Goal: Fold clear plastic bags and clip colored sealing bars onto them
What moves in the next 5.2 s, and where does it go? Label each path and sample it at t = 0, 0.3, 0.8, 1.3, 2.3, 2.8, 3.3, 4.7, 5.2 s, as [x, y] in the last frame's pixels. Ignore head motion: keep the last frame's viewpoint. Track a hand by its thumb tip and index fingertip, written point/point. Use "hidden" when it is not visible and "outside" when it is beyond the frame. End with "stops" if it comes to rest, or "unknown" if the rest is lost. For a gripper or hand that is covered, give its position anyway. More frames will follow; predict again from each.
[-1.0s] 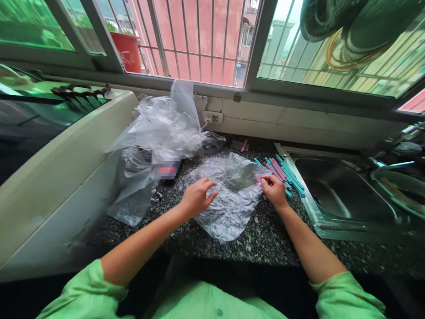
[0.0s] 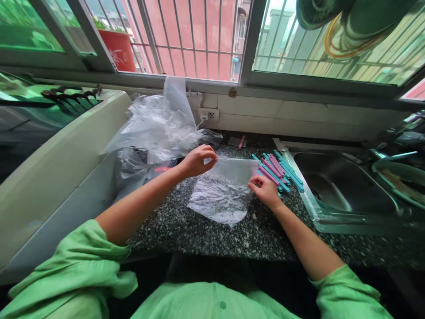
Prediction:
large clear plastic bag: [222, 190] [225, 199] [223, 200] [223, 199] [220, 198] [209, 190] [207, 186] [210, 194] [215, 189]
left hand: [215, 160]/[215, 163] [210, 192]/[212, 193] [198, 201]/[200, 203] [213, 189]/[215, 182] [203, 207]/[207, 209] [194, 198]/[193, 202] [191, 195]/[188, 191] [199, 213]/[201, 195] [203, 187]/[205, 189]
right hand: [249, 183]/[249, 182] [251, 184]/[250, 185] [257, 186]/[249, 185] [244, 196]/[244, 196] [244, 191]/[239, 185] [228, 193]/[229, 196] [226, 194]/[229, 196] [232, 193]/[226, 194] [229, 195]/[229, 194]

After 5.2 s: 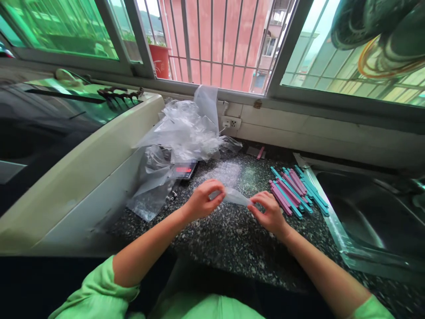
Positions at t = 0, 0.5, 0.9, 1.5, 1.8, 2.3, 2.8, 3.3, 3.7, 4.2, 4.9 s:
large clear plastic bag: [234, 197] [247, 221] [246, 215] [242, 210] [244, 202] [244, 199] [247, 196] [254, 195] [250, 203] [242, 211] [241, 207]
left hand: [225, 193]/[225, 196] [262, 194]/[262, 190] [250, 199]/[243, 202] [245, 186]/[243, 185] [246, 190]/[242, 193] [245, 186]/[242, 188] [242, 189]/[241, 178] [241, 193]/[245, 192] [249, 193]/[246, 198] [248, 191]/[241, 198] [249, 195]/[244, 197]
right hand: [248, 206]/[248, 204] [262, 198]/[263, 204] [263, 194]/[263, 198] [258, 199]/[258, 202] [256, 201]/[256, 204] [258, 199]/[259, 202] [262, 194]/[266, 190] [268, 195]/[267, 196] [260, 200]/[260, 201] [257, 199]/[257, 205] [276, 200]/[279, 201]

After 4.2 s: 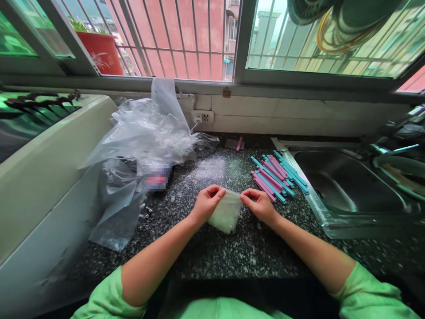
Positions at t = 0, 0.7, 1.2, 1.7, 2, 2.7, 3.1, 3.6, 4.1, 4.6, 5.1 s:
pink sealing bar: [262, 187] [262, 187] [256, 186] [233, 188] [229, 190] [228, 190] [228, 190] [225, 189] stops
left hand: [228, 190]/[223, 198] [230, 194]/[226, 196] [226, 193]/[224, 193] [232, 199]/[229, 200] [231, 202]/[231, 200] [223, 186]/[224, 194] [224, 187]/[222, 198] [221, 186]/[220, 196] stops
right hand: [239, 196]/[240, 201] [260, 190]/[263, 190] [260, 194]/[267, 194] [240, 198]/[242, 198] [239, 200]/[238, 198] [240, 197]/[239, 196] stops

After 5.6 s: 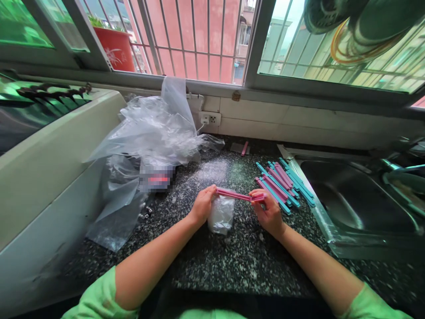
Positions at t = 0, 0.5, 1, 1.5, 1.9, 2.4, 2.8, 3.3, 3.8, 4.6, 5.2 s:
large clear plastic bag: [221, 214] [218, 212] [218, 214] [220, 214] [226, 211] [234, 215] [230, 214] [226, 214] [226, 213] [227, 210] [228, 214]
pink sealing bar: [239, 196] [251, 200] [252, 201] [251, 201] [249, 198] [252, 195] [249, 202] [246, 204] [247, 202] [245, 198] [244, 196]
left hand: [218, 186]/[219, 195] [214, 182]/[213, 192] [213, 183]/[214, 192] [216, 185]/[216, 196] [228, 195]/[227, 193] [236, 210]/[235, 201] [233, 205]/[234, 203] [231, 202]/[231, 203] [230, 198]/[228, 200] [228, 194]/[225, 198] [230, 197]/[228, 201]
right hand: [254, 201]/[251, 199] [255, 204]/[255, 201] [259, 205]/[258, 201] [250, 204]/[250, 198] [250, 200]/[249, 198] [251, 198]/[250, 196] [247, 204]/[246, 203] [244, 205]/[243, 205] [246, 205]/[243, 197] [247, 204]/[247, 192] [248, 204]/[244, 199]

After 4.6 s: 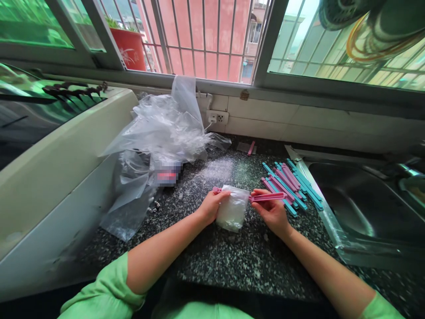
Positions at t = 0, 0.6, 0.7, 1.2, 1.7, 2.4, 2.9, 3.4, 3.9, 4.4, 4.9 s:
large clear plastic bag: [232, 208] [234, 212] [233, 212] [232, 214] [230, 214] [231, 217] [231, 219] [235, 218] stops
pink sealing bar: [251, 198] [250, 195] [248, 195] [242, 193] [240, 194] [237, 197] [236, 200] [242, 198] stops
left hand: [234, 192]/[231, 196] [236, 196]/[234, 199] [236, 196]/[235, 199] [237, 196]/[236, 199] [237, 205]/[237, 201] [238, 205]/[238, 202] [236, 195]/[233, 201] [240, 198]/[236, 198] [239, 197]/[234, 201] stops
right hand: [253, 203]/[253, 192] [254, 203]/[250, 198] [253, 203]/[249, 198] [249, 204]/[247, 199] [248, 206]/[247, 202] [248, 206]/[244, 203] [247, 208]/[243, 205] [247, 207]/[248, 208] stops

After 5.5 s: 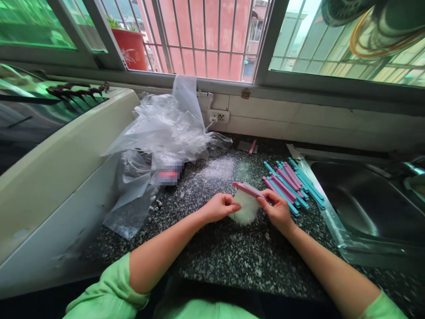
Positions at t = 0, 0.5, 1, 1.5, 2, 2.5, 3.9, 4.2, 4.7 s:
large clear plastic bag: [245, 206] [238, 216] [236, 203] [234, 195] [236, 153] [243, 143] stops
pink sealing bar: [248, 190] [243, 196] [237, 188] [239, 181] [245, 152] [251, 143] stops
small clear plastic bag: hidden hidden hidden hidden hidden hidden [186, 142] [212, 159] [239, 208]
left hand: [244, 209]/[238, 212] [243, 200]/[238, 201] [235, 190]/[232, 191] [235, 181]/[233, 184] [235, 155]/[229, 143] [238, 149]/[238, 142] [178, 141]/[178, 129] [196, 159]/[200, 146] [227, 192]/[225, 199]
right hand: [257, 197]/[257, 199] [250, 204]/[251, 204] [252, 200]/[254, 189] [247, 190]/[248, 188] [245, 161]/[249, 162] [248, 150]/[252, 151] [195, 128]/[196, 130] [226, 163]/[226, 165] [251, 203]/[250, 205]

